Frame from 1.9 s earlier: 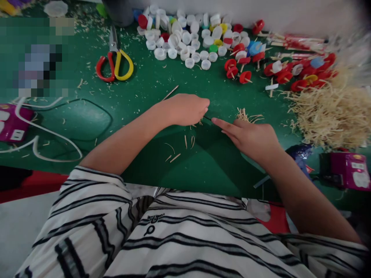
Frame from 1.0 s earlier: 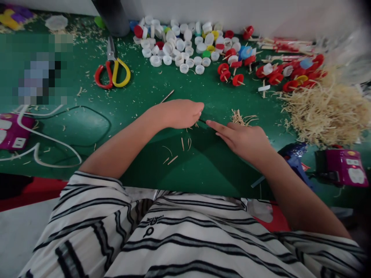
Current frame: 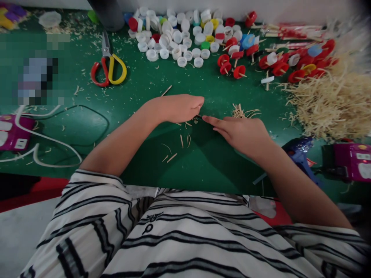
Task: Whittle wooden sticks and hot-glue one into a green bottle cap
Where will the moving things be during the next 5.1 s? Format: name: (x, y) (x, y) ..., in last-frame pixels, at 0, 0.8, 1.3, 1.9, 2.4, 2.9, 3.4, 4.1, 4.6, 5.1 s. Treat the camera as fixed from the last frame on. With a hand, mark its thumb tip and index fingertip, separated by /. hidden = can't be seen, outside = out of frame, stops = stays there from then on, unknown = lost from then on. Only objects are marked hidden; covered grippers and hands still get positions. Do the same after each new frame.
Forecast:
red utility knife: (201, 117) (202, 117) (218, 127) (206, 119) stops
left hand: (198, 109)/(194, 115) (202, 108)/(195, 116) (203, 108)/(195, 116) (204, 108)/(195, 117) (205, 108)/(194, 117) (205, 107)/(193, 117) (205, 107)/(194, 117) (206, 107)/(191, 116) stops
right hand: (215, 127)/(205, 115) (217, 130)/(207, 118) (228, 133)/(215, 122) (220, 130)/(210, 119) stops

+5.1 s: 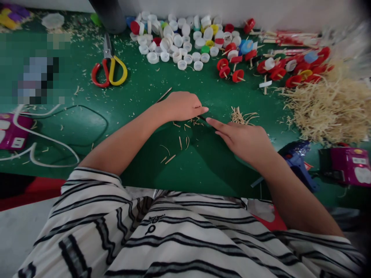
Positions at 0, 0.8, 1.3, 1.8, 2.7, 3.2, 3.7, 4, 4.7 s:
red utility knife: (204, 119) (206, 118) (203, 119) (202, 118) (213, 126) (202, 119) (202, 119) (203, 120) (208, 122)

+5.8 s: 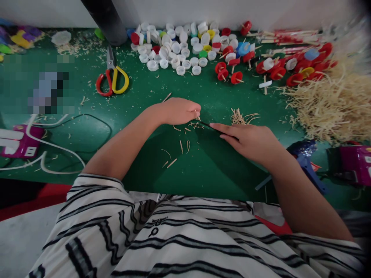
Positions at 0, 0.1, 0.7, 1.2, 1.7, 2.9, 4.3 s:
red utility knife: (213, 129) (218, 130) (228, 126) (228, 127) (224, 136) (216, 158) (189, 95)
short wooden stick: (197, 115) (197, 116) (197, 119) (200, 118) (197, 113) (189, 112) (164, 115)
left hand: (197, 115)/(191, 121) (196, 117)/(191, 122) (195, 121)/(196, 121) (194, 118)/(198, 120) (196, 108)/(185, 114) (189, 113)/(178, 107) (187, 100)/(180, 105)
right hand: (223, 135)/(212, 125) (225, 134)/(213, 124) (229, 128)/(218, 116) (229, 129)/(218, 117) (227, 138)/(214, 127) (217, 162)/(211, 157) (206, 125)/(200, 99)

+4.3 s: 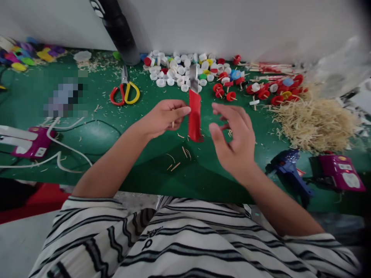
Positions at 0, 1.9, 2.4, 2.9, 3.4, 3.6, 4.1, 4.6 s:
red utility knife: (195, 108) (222, 163) (201, 195) (232, 168) (210, 179) (232, 167) (264, 155) (222, 162)
short wooden stick: (173, 123) (148, 121) stops
left hand: (193, 112)/(187, 115) (155, 110)/(157, 113) stops
right hand: (210, 131)/(205, 112) (208, 168)/(207, 160) (189, 197)/(183, 195) (218, 168)/(215, 163) (197, 179)/(191, 176) (215, 166)/(215, 161) (242, 151)/(248, 145) (205, 160)/(206, 152)

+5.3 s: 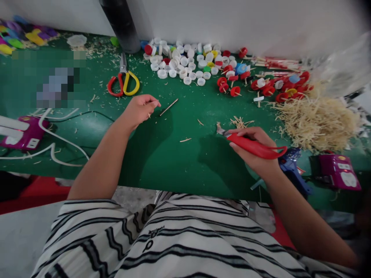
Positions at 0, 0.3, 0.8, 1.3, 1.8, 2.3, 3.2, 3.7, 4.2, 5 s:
red utility knife: (251, 146) (272, 146) (205, 157) (257, 149) (259, 154) (259, 146) (276, 148) (265, 146) (280, 146) (254, 136)
small clump of wood shavings: (239, 124) (241, 127) (248, 124) stops
right hand: (229, 144)/(238, 137) (246, 142)/(257, 134) (192, 158)/(191, 153) (236, 147)/(242, 140) (232, 150)/(238, 143) (238, 146)/(242, 139) (252, 145)/(260, 138) (244, 145)/(252, 137) (251, 142)/(261, 135) (234, 137)/(240, 128)

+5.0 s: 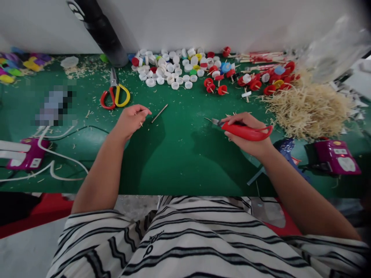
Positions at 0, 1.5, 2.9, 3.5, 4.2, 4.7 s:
red utility knife: (242, 132) (270, 144) (263, 133) (306, 127) (307, 116) (298, 109)
small clump of wood shavings: (234, 121) (234, 121) hidden (266, 113) (273, 120) hidden
right hand: (224, 134)/(228, 126) (246, 144)/(252, 135) (245, 135)/(249, 126) (275, 126)/(288, 118) (278, 117)/(290, 109) (270, 113)/(281, 104)

